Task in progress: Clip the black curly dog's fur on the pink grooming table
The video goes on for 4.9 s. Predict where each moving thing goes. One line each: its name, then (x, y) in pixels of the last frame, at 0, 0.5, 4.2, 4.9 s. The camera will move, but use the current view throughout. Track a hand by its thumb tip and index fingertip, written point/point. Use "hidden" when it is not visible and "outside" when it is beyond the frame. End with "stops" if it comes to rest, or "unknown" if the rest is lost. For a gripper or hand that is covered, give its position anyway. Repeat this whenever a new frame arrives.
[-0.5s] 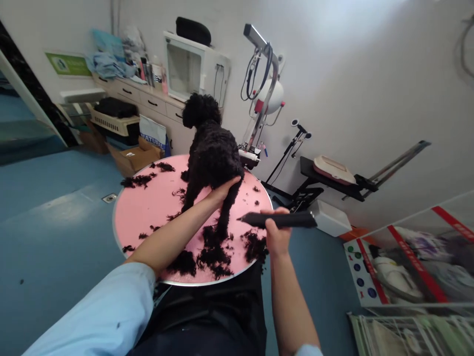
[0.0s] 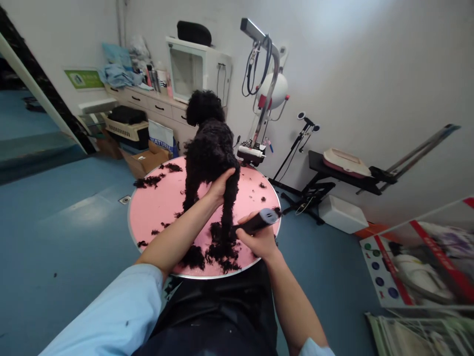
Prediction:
black electric hair clipper: (257, 222) (257, 231) (249, 152) (269, 182)
black curly dog: (210, 150) hidden (204, 166) (246, 153)
right hand: (239, 226)/(242, 220) (230, 237)/(235, 227) (249, 146)/(241, 150) (258, 182)/(265, 180)

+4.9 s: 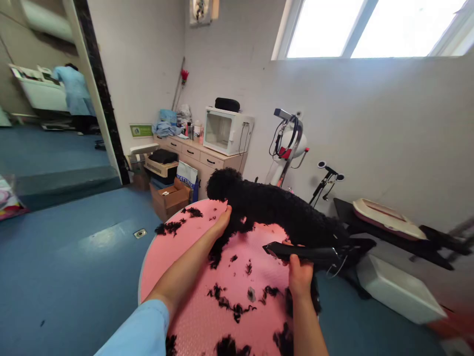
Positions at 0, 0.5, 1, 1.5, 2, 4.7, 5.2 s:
black electric hair clipper: (302, 254) (302, 257) (290, 272) (294, 273) (306, 265) (325, 320) (313, 301)
black curly dog: (270, 210) (274, 229) (279, 237) (272, 235) (274, 233) (255, 245) (295, 253)
left hand: (228, 203)/(235, 208) (242, 241)/(246, 244) (250, 247)/(252, 255) (243, 239)/(245, 244) (246, 240)/(248, 252) (239, 271)/(240, 256) (247, 311)/(255, 266)
right hand: (289, 253)/(295, 248) (285, 249)/(296, 247) (271, 269)/(282, 263) (277, 264)/(286, 259) (288, 261)/(293, 256) (331, 313)/(318, 309) (324, 301)/(309, 294)

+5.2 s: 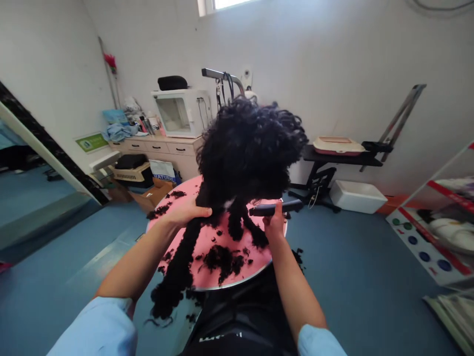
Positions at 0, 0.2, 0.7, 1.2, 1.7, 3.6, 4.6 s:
black electric hair clipper: (276, 209) (290, 237) (238, 253) (234, 266) (220, 241) (242, 234) (282, 236)
black curly dog: (241, 173) (246, 188) (252, 192) (253, 189) (252, 183) hidden (227, 199)
left hand: (215, 213)/(221, 195) (220, 230)/(225, 205) (227, 237)/(223, 215) (230, 232)/(227, 211) (230, 225)/(228, 205) unknown
right hand: (281, 205)/(274, 207) (280, 234)/(281, 231) (236, 250)/(237, 239) (230, 249)/(229, 236) (224, 238)/(223, 224) (241, 240)/(238, 226) (276, 236)/(269, 238)

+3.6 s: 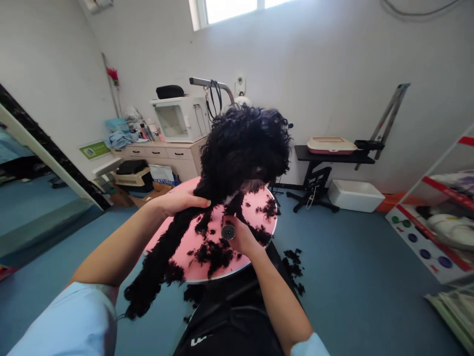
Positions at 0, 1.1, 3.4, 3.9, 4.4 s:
black electric hair clipper: (229, 227) (268, 229) (259, 182) (239, 199) (210, 253)
black curly dog: hidden (217, 195) hidden (202, 133) (195, 144)
right hand: (228, 233)/(225, 220) (262, 229)/(256, 232) (240, 202)/(243, 191) (226, 220)/(225, 213) (204, 264)/(201, 254)

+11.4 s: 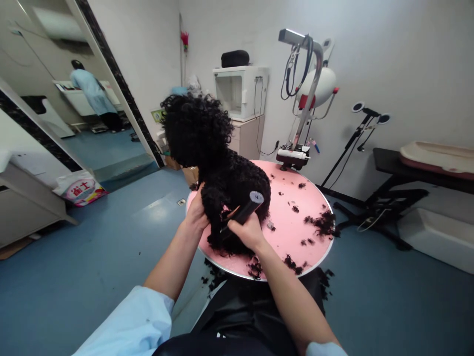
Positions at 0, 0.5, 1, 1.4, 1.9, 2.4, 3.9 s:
black electric hair clipper: (243, 212) (243, 228) (248, 217) (235, 214) (229, 218) (234, 213) (224, 230)
black curly dog: (221, 170) (220, 173) (220, 177) (214, 175) (212, 174) (210, 169) (204, 169)
right hand: (232, 223)/(231, 217) (233, 231)/(236, 224) (232, 217)/(240, 207) (218, 216)/(227, 205) (217, 214)/(223, 207) (212, 208)/(225, 201) (203, 225)/(221, 206)

